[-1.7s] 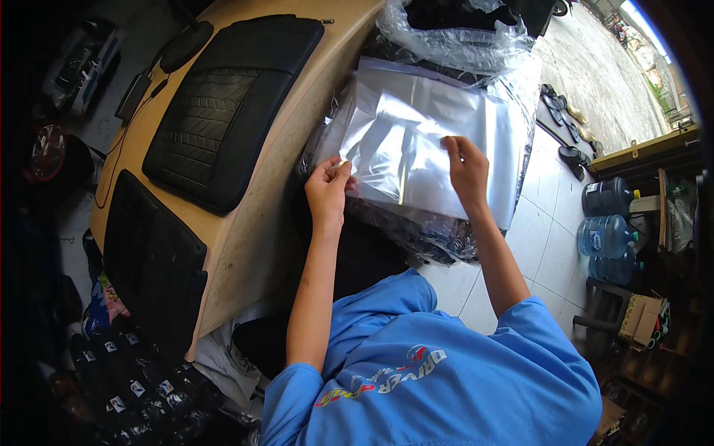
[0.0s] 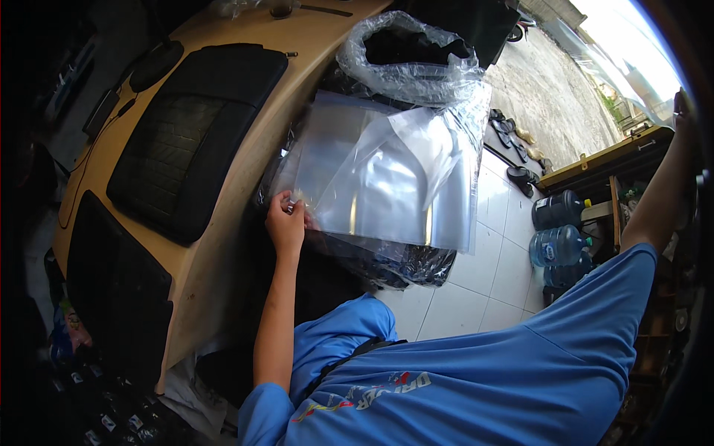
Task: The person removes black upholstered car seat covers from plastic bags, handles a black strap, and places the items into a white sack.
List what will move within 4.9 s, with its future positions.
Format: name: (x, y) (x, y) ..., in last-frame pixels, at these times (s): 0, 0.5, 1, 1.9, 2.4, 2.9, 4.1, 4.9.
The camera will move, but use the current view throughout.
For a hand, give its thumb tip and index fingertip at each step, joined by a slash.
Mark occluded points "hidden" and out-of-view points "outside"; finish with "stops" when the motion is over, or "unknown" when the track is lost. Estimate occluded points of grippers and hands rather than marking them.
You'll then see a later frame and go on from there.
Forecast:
clear plastic bag: hidden hidden hidden hidden hidden (138, 82) (84, 168) (75, 149)
left hand: (354, 167)/(346, 158) (320, 166)/(307, 160) (417, 119)/(427, 140) unknown

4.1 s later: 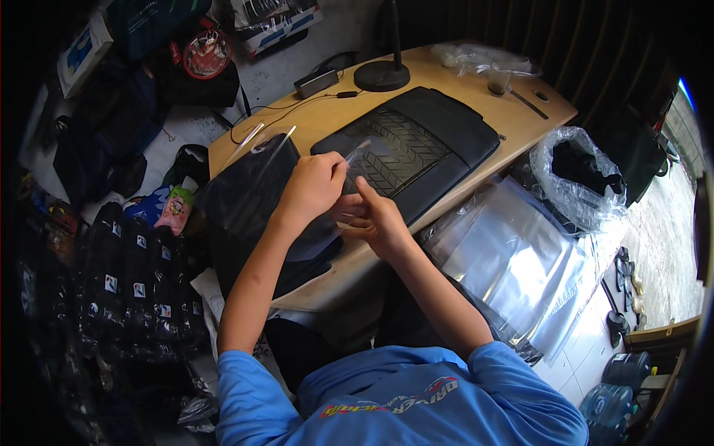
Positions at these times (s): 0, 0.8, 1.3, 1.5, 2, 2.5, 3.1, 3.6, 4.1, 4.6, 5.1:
black padded case with chevron panel: (411, 154) (411, 154) (411, 154) (411, 154) (411, 154) (411, 154) (411, 158) (496, 193) (497, 257) (466, 219) (467, 221)
left hand: (343, 161)/(341, 161) (323, 153)/(324, 147) (359, 196)/(351, 179) (355, 203)/(350, 173) (319, 185)/(324, 164) (308, 165)/(308, 152) (320, 170)/(318, 160) (335, 170)/(335, 162) (359, 183)/(359, 175) (352, 205)/(362, 189) (333, 224)/(326, 220)
right hand: (352, 184)/(341, 199) (327, 190)/(324, 182) (341, 207)/(339, 203) (338, 202)/(335, 195) (323, 223)/(315, 180) (352, 200)/(334, 192) (458, 116)/(466, 111) (585, 191)/(575, 171) (613, 263)/(610, 239) (578, 223)/(563, 224) (573, 233)/(559, 231)

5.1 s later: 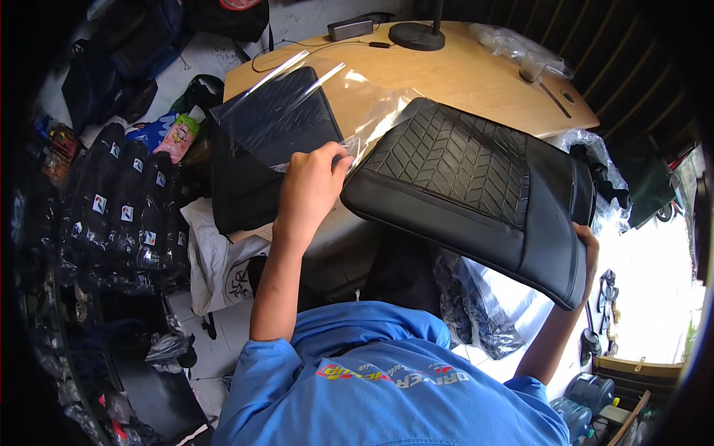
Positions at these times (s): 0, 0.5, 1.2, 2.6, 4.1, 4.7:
black padded case with chevron panel: (477, 187) (479, 206) (477, 197) (472, 195) (473, 188) (483, 186)
clear plastic bag: (307, 117) (317, 115) (323, 113) (320, 114) (356, 107) (422, 82)
left hand: (347, 152)/(341, 149) (380, 171)/(380, 158) (353, 176)/(351, 169) (351, 181)/(354, 167) (446, 61)/(437, 65) (415, 122)/(418, 122)
right hand: (579, 224)/(567, 218) (580, 232)/(567, 225) (564, 230)/(551, 223) (549, 236)/(538, 230) (548, 224)/(538, 216) (534, 243)/(527, 231)

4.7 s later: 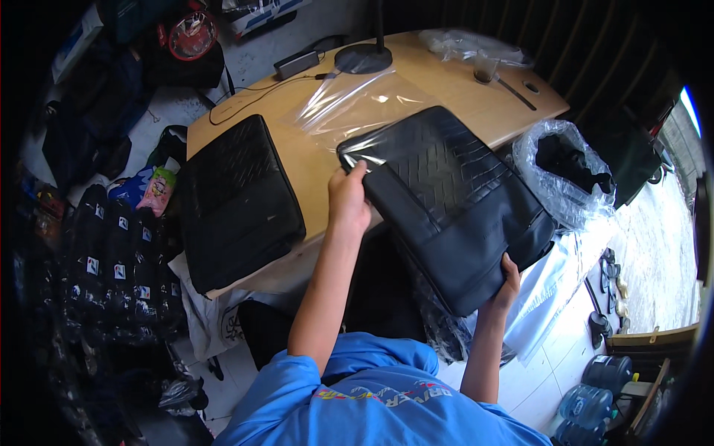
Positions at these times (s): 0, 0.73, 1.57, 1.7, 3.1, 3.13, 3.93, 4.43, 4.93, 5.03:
black padded case with chevron panel: (448, 203) (455, 209) (437, 209) (432, 207) (442, 188) (438, 189) (412, 196) (409, 188) (403, 175) (401, 175)
clear plastic bag: (363, 111) (345, 130) (343, 128) (339, 127) (378, 113) (376, 113) (348, 125) (350, 132) stops
left hand: (362, 155)/(367, 153) (450, 96)/(440, 94) (452, 134)/(443, 128) (434, 140)/(430, 128) (333, 135)/(334, 138) (338, 134)/(344, 136) (351, 157)/(356, 154) (362, 169)/(366, 170) (364, 175)/(365, 175) (370, 180)/(365, 172)
right hand: (509, 253)/(500, 242) (509, 253)/(514, 230) (500, 228)/(495, 216) (501, 229)/(498, 215) (505, 226)/(492, 213) (504, 226)/(490, 213) (472, 240)/(461, 227) (452, 236)/(454, 216) (447, 215)/(451, 201) (445, 212)/(451, 196)

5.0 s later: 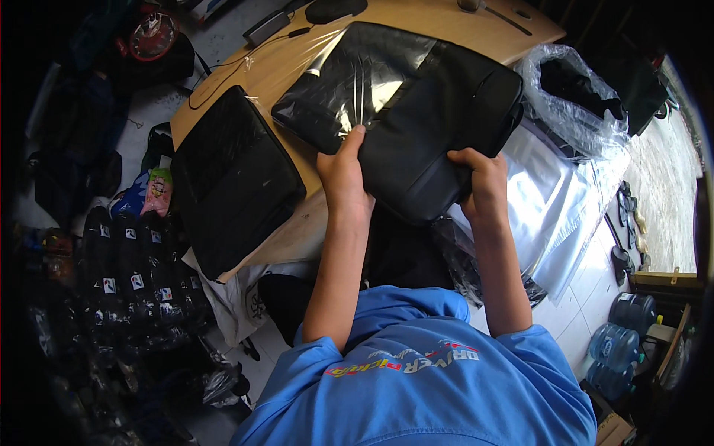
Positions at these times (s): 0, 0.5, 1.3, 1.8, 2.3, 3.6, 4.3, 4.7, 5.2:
black padded case with chevron panel: (399, 115) (398, 99) (409, 78) (378, 59) (363, 80) (355, 78) (361, 82) (343, 85) (374, 80)
clear plastic bag: (340, 78) (343, 64) (354, 64) (378, 62) (377, 93) (362, 110) (360, 117) (363, 111) (394, 104)
left hand: (366, 125)/(360, 119) (344, 132)/(333, 122) (460, 11)/(445, 25) (522, 38)/(507, 45) (448, 133)/(447, 116) (381, 203)/(388, 168) (364, 217)/(365, 194) (325, 135)/(311, 127) (334, 109)/(312, 114)
right hand: (455, 148)/(459, 131) (447, 142)/(451, 125) (461, 122)/(456, 106) (425, 93)/(416, 85) (424, 99)/(409, 93) (419, 101)/(399, 89) (421, 108)/(415, 116) (486, 193)/(468, 176) (475, 84)/(466, 93)

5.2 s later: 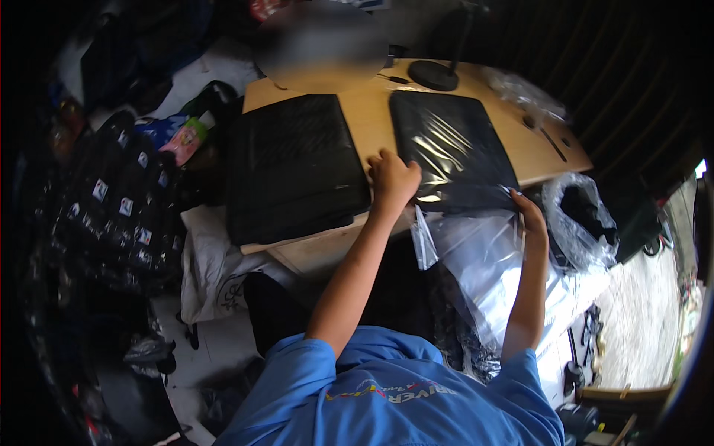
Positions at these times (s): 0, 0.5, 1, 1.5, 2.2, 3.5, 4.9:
black padded case with chevron panel: (452, 151) (491, 121) (132, 352) (197, 419) (235, 395) hidden hidden
black padded case with chevron panel: (296, 167) (296, 167) (296, 167) (296, 167) (276, 167) (387, 163) (387, 162)
clear plastic bag: (460, 176) (495, 150) (146, 360) (206, 420) (231, 398) hidden hidden
left hand: (407, 157)/(385, 151) (440, 169)/(444, 147) (150, 335)/(136, 321) (197, 437)/(193, 438) (240, 355)/(239, 351) (290, 212)/(290, 208) (242, 203)/(244, 193)
right hand: (511, 185)/(501, 189) (598, 161)/(600, 122) (336, 96)/(326, 95) (303, 144)/(300, 137) (314, 231)/(302, 216) (482, 149)/(480, 140) unknown

